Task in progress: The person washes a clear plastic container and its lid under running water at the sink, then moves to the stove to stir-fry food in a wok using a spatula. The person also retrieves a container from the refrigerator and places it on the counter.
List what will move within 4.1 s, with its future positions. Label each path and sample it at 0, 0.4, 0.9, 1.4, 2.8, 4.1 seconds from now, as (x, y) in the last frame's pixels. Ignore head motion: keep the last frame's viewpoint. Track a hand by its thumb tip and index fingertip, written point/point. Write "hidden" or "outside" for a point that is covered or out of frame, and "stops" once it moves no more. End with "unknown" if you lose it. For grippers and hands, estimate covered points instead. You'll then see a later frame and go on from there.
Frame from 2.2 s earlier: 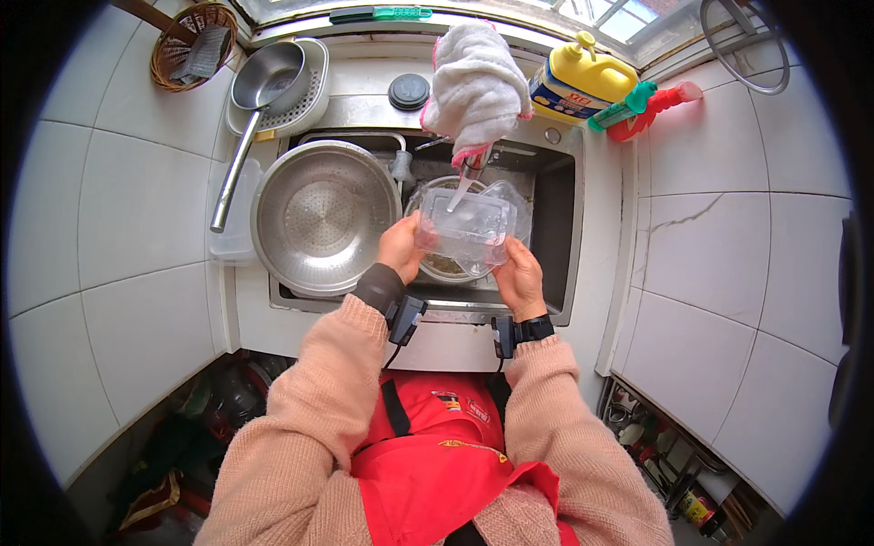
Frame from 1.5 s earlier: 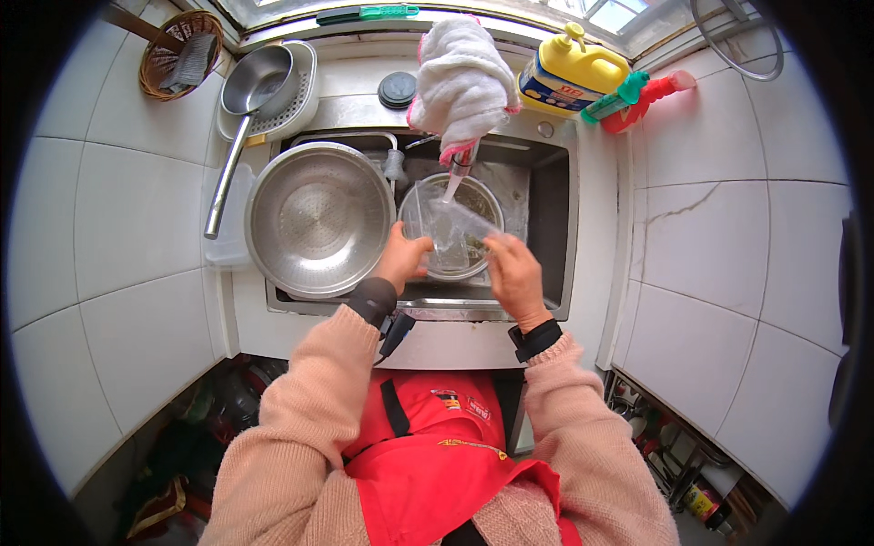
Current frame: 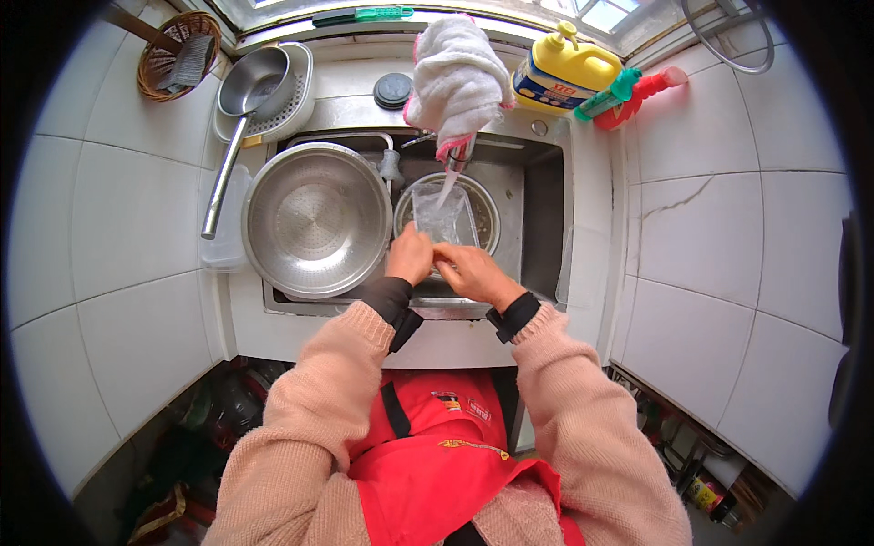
clear plastic container: (444, 221) (455, 238) (464, 238) (449, 222) (436, 207) (452, 219)
left hand: (422, 229)/(416, 226) (469, 226)/(465, 205) (418, 219)/(430, 221) (423, 206)/(432, 203) (424, 217)/(410, 199) (411, 203)/(418, 199)
right hand: (440, 263)/(435, 256) (481, 237)/(471, 228) (515, 220)/(511, 212) (473, 235)/(469, 227) (446, 236)/(454, 207) (496, 218)/(479, 219)

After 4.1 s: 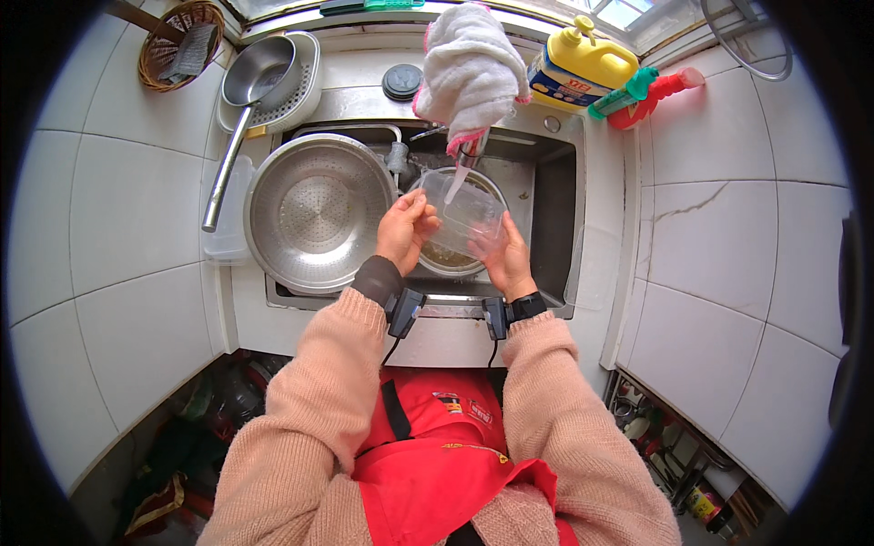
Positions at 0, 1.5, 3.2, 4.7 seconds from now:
clear plastic container: (460, 214) (462, 218) (502, 248) (499, 233)
clear plastic lid: (598, 268) (598, 268) (512, 238) (510, 228)
left hand: (419, 197)/(426, 193) (435, 220)/(433, 210) (479, 245)/(470, 223) (479, 231)/(474, 217)
right hand: (506, 215)/(488, 215) (481, 229)/(483, 210) (500, 250)/(521, 231) (519, 227)/(518, 221)

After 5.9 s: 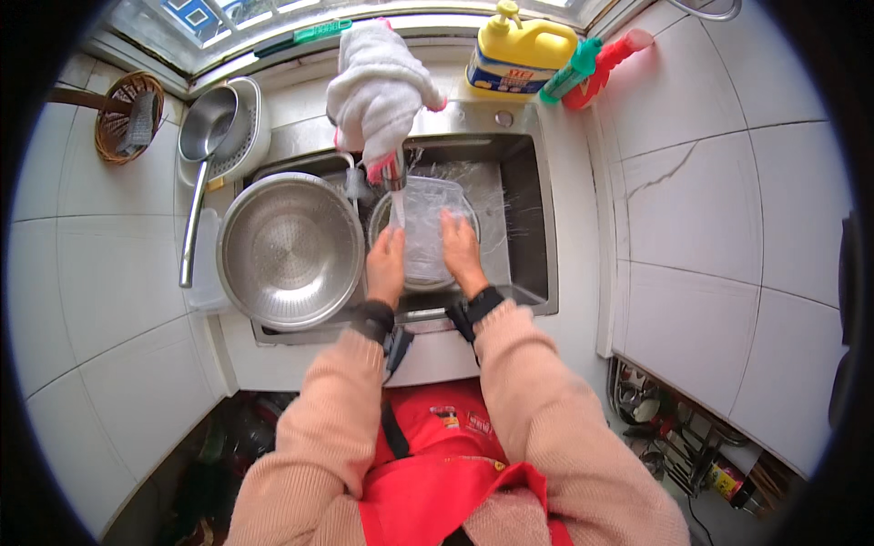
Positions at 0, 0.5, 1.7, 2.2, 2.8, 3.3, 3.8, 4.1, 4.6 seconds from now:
clear plastic container: (429, 232) (425, 243) (439, 241) (434, 243) (410, 251) (403, 247) (401, 254) stops
clear plastic lid: (432, 225) (427, 239) (440, 236) (438, 246) (420, 245) stops
left hand: (400, 235)/(404, 231) (398, 252)/(393, 243) (404, 230)/(397, 229) (386, 221)/(393, 236) (408, 238)/(413, 238) (412, 243)/(383, 228) (402, 239)/(385, 234) (402, 243)/(388, 241) (401, 244)/(393, 244)
right hand: (446, 218)/(444, 220) (443, 235)/(444, 233) (454, 234)/(459, 235) (445, 274)/(441, 256) (424, 292)/(433, 260) (435, 287)/(432, 269) (441, 288)/(436, 274) (442, 289)/(437, 276) (446, 284)/(443, 275)

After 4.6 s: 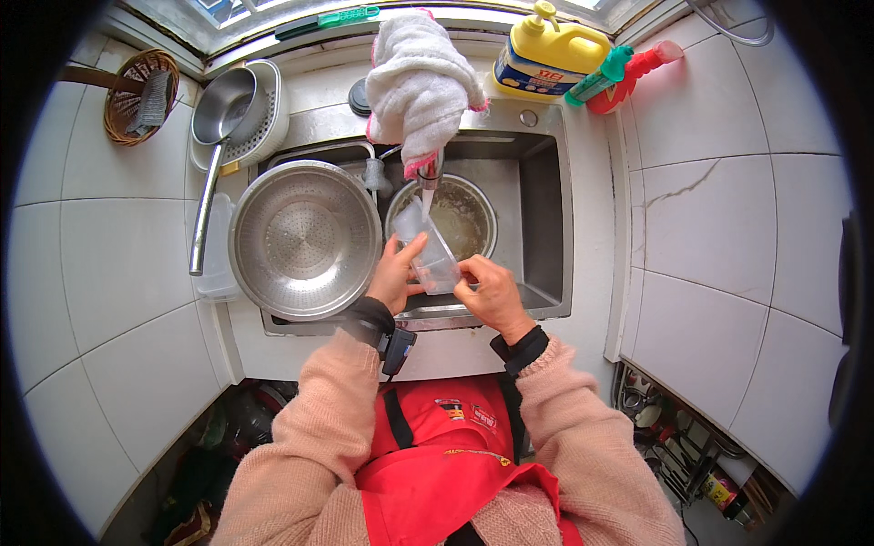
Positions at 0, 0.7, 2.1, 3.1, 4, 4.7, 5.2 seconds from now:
clear plastic container: (422, 248) (443, 252) (443, 260) (433, 247) (453, 205) (436, 218) (444, 220)
clear plastic lid: (438, 242) (461, 249) (458, 251) (515, 224) (540, 222) (515, 194) (491, 212)
left hand: (421, 236)/(410, 236) (462, 281)/(430, 233) (450, 284)/(433, 252) (404, 253)/(400, 241) (413, 217)/(421, 204) (408, 233)/(400, 216) (408, 234)/(405, 215)
right hand: (464, 280)/(462, 270) (468, 282)/(469, 278) (456, 293)/(460, 285) (570, 234)/(571, 238) (563, 238)/(563, 241) (521, 219)/(528, 192) (515, 225)/(523, 199)

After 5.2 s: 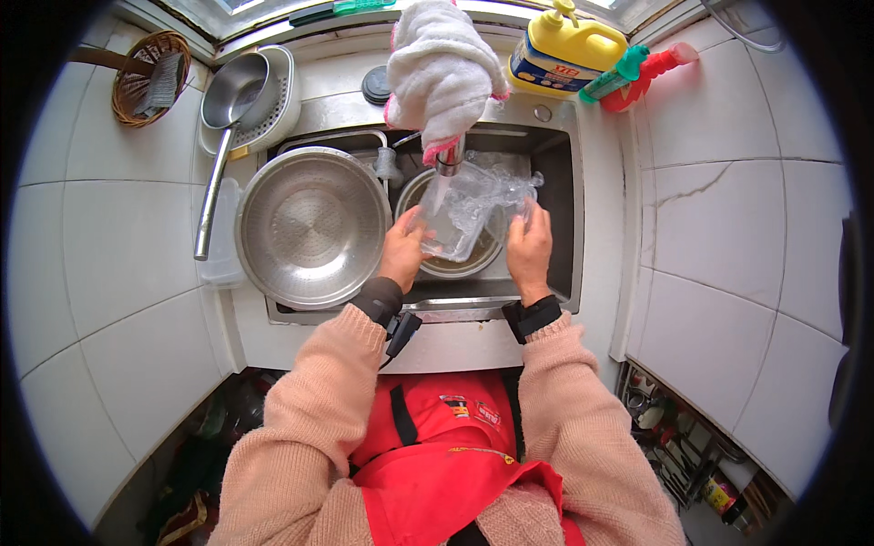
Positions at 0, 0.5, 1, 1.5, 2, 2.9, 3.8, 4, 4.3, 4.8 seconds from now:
clear plastic container: (455, 212) (471, 211) (451, 192) (441, 195) (438, 203) (444, 206) (459, 218) (453, 233) (453, 236) (440, 229)
clear plastic lid: (503, 205) (483, 213) (471, 227) (481, 211) (452, 217) (458, 207) (470, 208) (461, 228) (465, 226) (489, 210)
left hand: (417, 225)/(415, 205) (435, 219)/(438, 206) (423, 207)/(414, 188) (409, 208)/(401, 185) (403, 221)/(398, 209) (402, 222)/(399, 210) (431, 223)/(435, 221) (426, 214)/(424, 213) (426, 203)/(424, 210) (464, 212)/(462, 203)
right hand: (526, 219)/(535, 194) (522, 217)/(511, 197) (518, 214)/(506, 203) (514, 224)/(508, 210) (473, 235)/(484, 220) (475, 224)/(482, 221) (483, 225)/(482, 243) (486, 244)/(490, 263) (487, 239)/(485, 260) (465, 248)/(479, 240)

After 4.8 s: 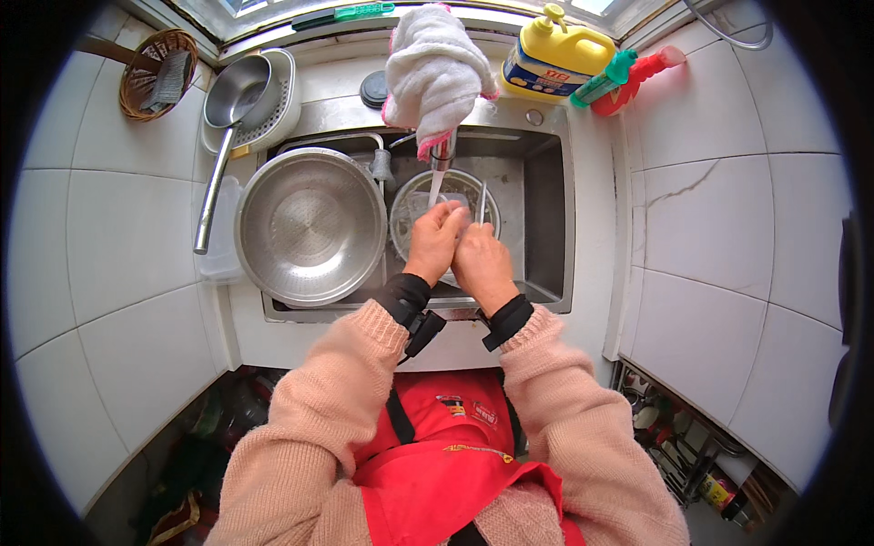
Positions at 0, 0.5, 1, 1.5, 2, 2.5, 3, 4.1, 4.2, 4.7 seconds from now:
clear plastic container: (434, 229) (438, 261) (416, 238) (420, 245) (420, 237) (428, 222) (446, 202) (436, 220) (430, 223) (452, 207)
clear plastic lid: (482, 212) (448, 228) (426, 215) (429, 221) (433, 208) (424, 197) (524, 141) (480, 198) (472, 201) (499, 189)
left hand: (458, 212)/(456, 205) (441, 231)/(454, 226) (413, 212)/(414, 218) (394, 191)/(403, 200) (412, 211)/(408, 210) (419, 221)/(422, 212) (420, 250)/(427, 245) (471, 228)/(476, 240) (462, 224)/(467, 231) (435, 220)/(441, 213)
right hand: (459, 248)/(472, 240) (474, 220)/(473, 208) (440, 233)/(446, 231) (442, 238)/(447, 237) (450, 236)/(456, 238) (450, 236)/(457, 229) (507, 181)/(514, 177) (476, 238)/(481, 244) (468, 245)/(474, 246) (471, 211)/(493, 198)

